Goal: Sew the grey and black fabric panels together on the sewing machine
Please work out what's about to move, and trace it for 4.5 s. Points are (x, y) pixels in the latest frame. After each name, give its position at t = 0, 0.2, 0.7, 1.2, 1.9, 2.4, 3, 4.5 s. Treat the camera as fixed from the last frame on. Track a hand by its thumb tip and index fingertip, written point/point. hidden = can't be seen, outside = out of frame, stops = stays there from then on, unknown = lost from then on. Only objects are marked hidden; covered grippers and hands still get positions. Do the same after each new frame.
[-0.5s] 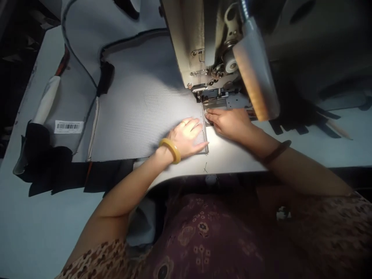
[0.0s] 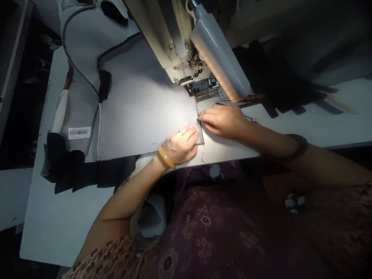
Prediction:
grey and black fabric seat cover: (125, 101) (121, 102) (101, 116) (102, 116) (125, 102) (122, 96) (118, 92) (113, 90)
left hand: (196, 145)/(200, 132) (193, 146)/(200, 133) (184, 158)/(189, 146) (185, 157)/(189, 148) (198, 141)/(195, 116) (194, 131)/(191, 115) (193, 121)/(189, 107) (182, 101)/(181, 96)
right hand: (203, 121)/(199, 120) (193, 110)/(193, 106) (181, 108)/(184, 107) (192, 137)/(196, 136) (204, 147)/(199, 145) (202, 144)/(198, 142) (203, 130)/(196, 129) (203, 115)/(194, 114)

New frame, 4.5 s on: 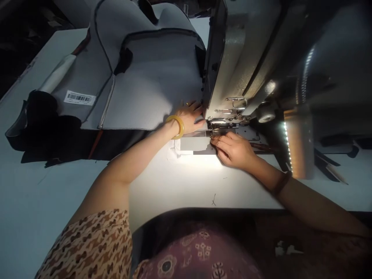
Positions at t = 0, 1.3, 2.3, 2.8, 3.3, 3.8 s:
grey and black fabric seat cover: (138, 81) (114, 91) (107, 123) (112, 120) (112, 122) (108, 127)
blue thread snips: hidden hidden hidden (215, 160) (201, 161) (197, 153)
left hand: (204, 121)/(203, 114) (163, 140)/(168, 119) (110, 177)/(124, 162) (186, 148)/(187, 143) (186, 155)/(185, 146) (183, 149)/(179, 149)
right hand: (219, 148)/(210, 142) (213, 158)/(205, 151) (246, 159)/(246, 154) (198, 172)/(210, 171) (190, 172)/(201, 174) (186, 163)/(196, 167)

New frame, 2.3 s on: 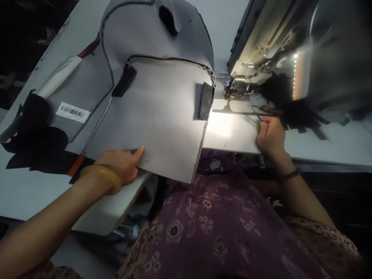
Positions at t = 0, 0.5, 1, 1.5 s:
grey and black fabric seat cover: (135, 105) (140, 101) stops
blue thread snips: hidden (233, 138) (220, 141) (215, 135)
left hand: (139, 162)/(148, 149) (208, 124)/(207, 122) (210, 129)/(207, 123) (210, 120)/(207, 121)
right hand: (261, 123)/(258, 121) (225, 142)/(233, 142) (217, 145)/(225, 147) (211, 137)/(219, 142)

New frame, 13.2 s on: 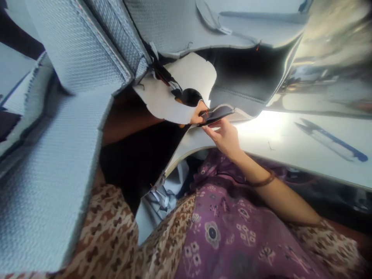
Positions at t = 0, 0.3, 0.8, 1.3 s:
grey and black fabric seat cover: (157, 78) (155, 78) (151, 73) (150, 75)
left hand: (206, 122)/(199, 122) (205, 119)/(202, 119) (203, 117)/(198, 110) (202, 120)/(196, 115)
right hand: (205, 128)/(211, 127) (210, 121)/(213, 123) (211, 120)/(210, 118) (203, 123)/(204, 123)

